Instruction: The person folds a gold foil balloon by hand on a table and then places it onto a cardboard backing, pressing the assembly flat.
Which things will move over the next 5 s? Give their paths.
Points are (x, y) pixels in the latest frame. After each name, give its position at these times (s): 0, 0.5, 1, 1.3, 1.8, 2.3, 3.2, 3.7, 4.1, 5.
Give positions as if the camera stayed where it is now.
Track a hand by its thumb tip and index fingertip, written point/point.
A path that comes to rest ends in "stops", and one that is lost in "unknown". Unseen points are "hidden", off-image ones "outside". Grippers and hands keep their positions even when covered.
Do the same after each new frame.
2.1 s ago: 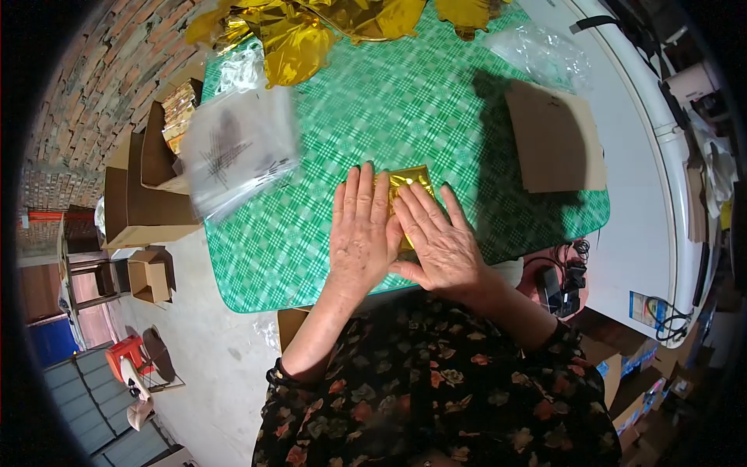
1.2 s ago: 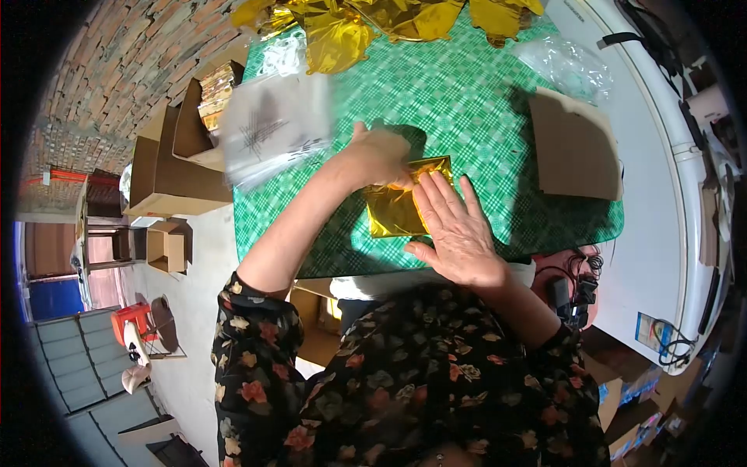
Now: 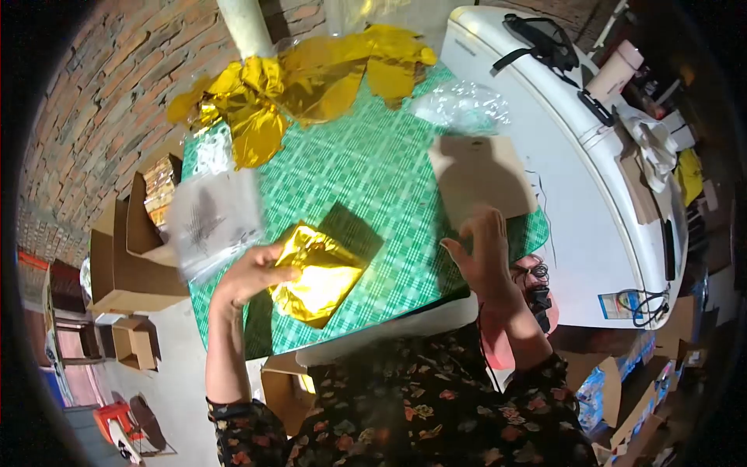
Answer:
folded gold foil balloon: (317, 274) (316, 282) (296, 289) (268, 300) (253, 307) (254, 305) (254, 307) (292, 222) (344, 242) (347, 248)
cardboard backing card: (481, 180) (480, 183) (476, 180) (412, 212) (347, 250) stops
small white ribbon coil: hidden hidden hidden hidden hidden (225, 147) (312, 206) (345, 242) hidden hidden
left hand: (298, 277)/(304, 259) (297, 285)/(302, 272) (277, 295)/(283, 275) (248, 307)/(254, 289) (236, 318)/(239, 298) (236, 315)/(238, 293) (237, 318)/(237, 293) (278, 236)/(264, 234) (346, 268)/(343, 266) (368, 280)/(357, 256)
right hand: (452, 239)/(460, 229) (463, 231)/(463, 220) (477, 226)/(474, 219) (400, 245)/(402, 237) (269, 203)/(275, 199) (222, 146)/(228, 144) (310, 183)/(311, 187) (351, 221)/(348, 221) (396, 213)/(390, 202) (394, 243)/(388, 228)

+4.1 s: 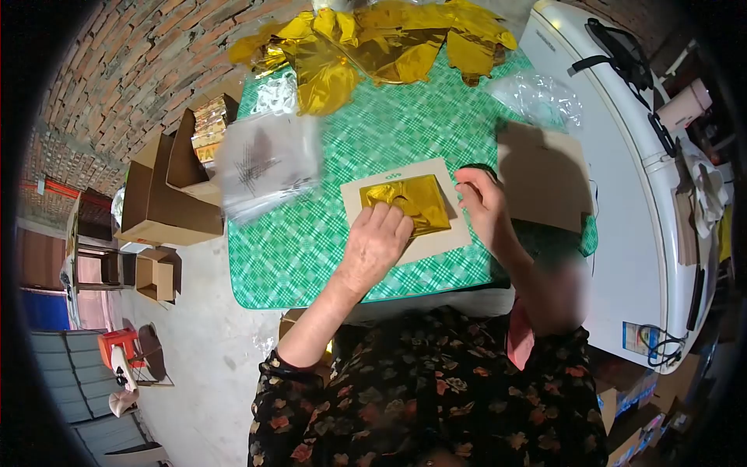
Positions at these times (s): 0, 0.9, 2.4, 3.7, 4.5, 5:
left hand: (401, 233)/(398, 230) (419, 250)/(415, 223) (432, 232)/(424, 184) (447, 245)/(435, 186) (448, 245)/(442, 194) (448, 246)/(439, 194)
right hand: (460, 188)/(456, 176) (454, 218)/(452, 201) (464, 232)/(454, 206) (466, 231)/(450, 207) (463, 232)/(447, 216) (463, 223)/(448, 199)

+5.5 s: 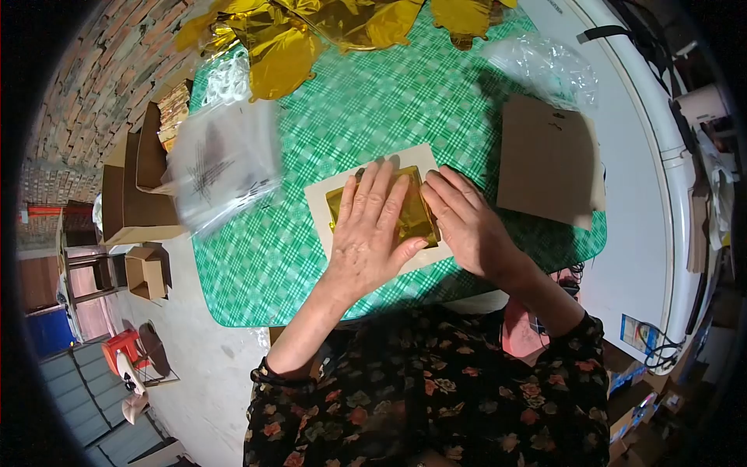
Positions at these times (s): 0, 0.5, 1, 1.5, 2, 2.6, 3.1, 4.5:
left hand: (428, 242)/(401, 175) (409, 238)/(388, 178) unknown
right hand: (441, 225)/(429, 186) (441, 223)/(427, 188) (439, 228)/(423, 191) (439, 226)/(422, 192) (440, 226)/(424, 190) (451, 250)/(433, 225) (438, 241)/(438, 211) (427, 207)/(430, 196)

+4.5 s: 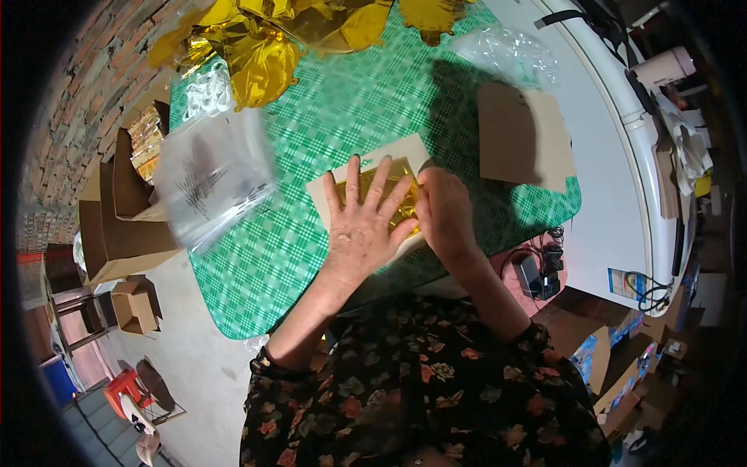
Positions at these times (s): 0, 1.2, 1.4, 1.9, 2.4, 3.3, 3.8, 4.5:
folded gold foil balloon: (376, 202) (388, 199) (388, 198) (389, 198) (393, 197) (388, 197) stops
left hand: (415, 221)/(408, 178) (417, 225)/(406, 174) (419, 227)/(406, 176) (421, 226)/(407, 177) (419, 229)/(404, 177) (414, 236)/(407, 179) (403, 228)/(407, 187) (415, 227)/(411, 190)
right hand: (420, 190)/(421, 180) (450, 211)/(436, 195) (448, 214)/(436, 200) (448, 223)/(436, 213) (446, 219)/(433, 203) (443, 225)/(430, 215) stops

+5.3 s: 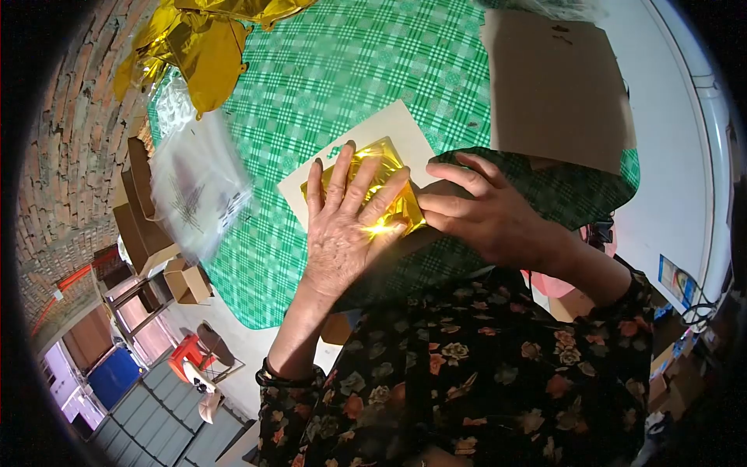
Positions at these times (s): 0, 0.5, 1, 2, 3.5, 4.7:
folded gold foil balloon: (363, 194) (360, 198) (359, 204) (354, 207) (352, 210) (348, 214)
cardboard backing card: (364, 187) (364, 187) (366, 189) (359, 201) stops
left hand: (406, 223)/(405, 173) (405, 223)/(406, 174) (407, 224)/(403, 175) (402, 221)/(384, 164) (321, 244)/(306, 211) (318, 256)/(313, 231)
right hand: (448, 227)/(430, 216) (436, 248)/(421, 228) (440, 254)/(424, 239) (349, 194)/(340, 143) (337, 215)/(315, 178) (332, 216)/(311, 178)

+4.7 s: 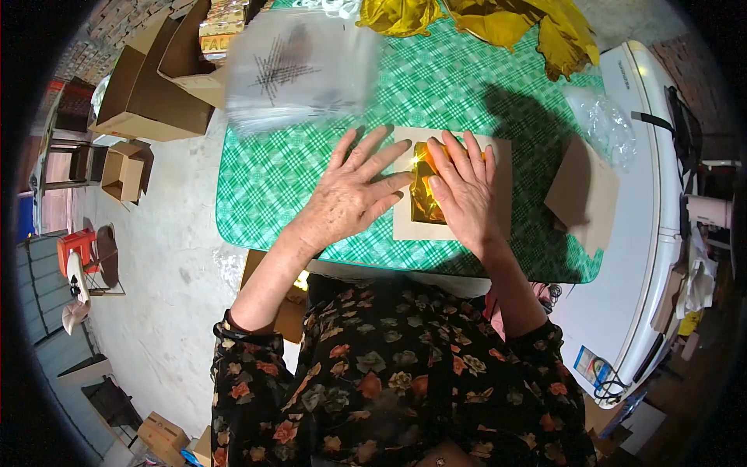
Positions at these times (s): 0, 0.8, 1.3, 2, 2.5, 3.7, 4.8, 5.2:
left hand: (395, 202)/(407, 179) (411, 192)/(414, 181) (419, 170)/(409, 163) (404, 188)/(412, 162) (410, 186)/(413, 170) (408, 180)/(419, 165) (404, 217)/(415, 188) (400, 226)/(411, 189)
right hand: (431, 179)/(433, 142) (410, 205)/(427, 146) (410, 207)/(427, 145) (429, 183)/(433, 143) (429, 185)/(432, 144) (411, 209)/(432, 146) (422, 190)/(425, 147) (418, 193)/(421, 149)

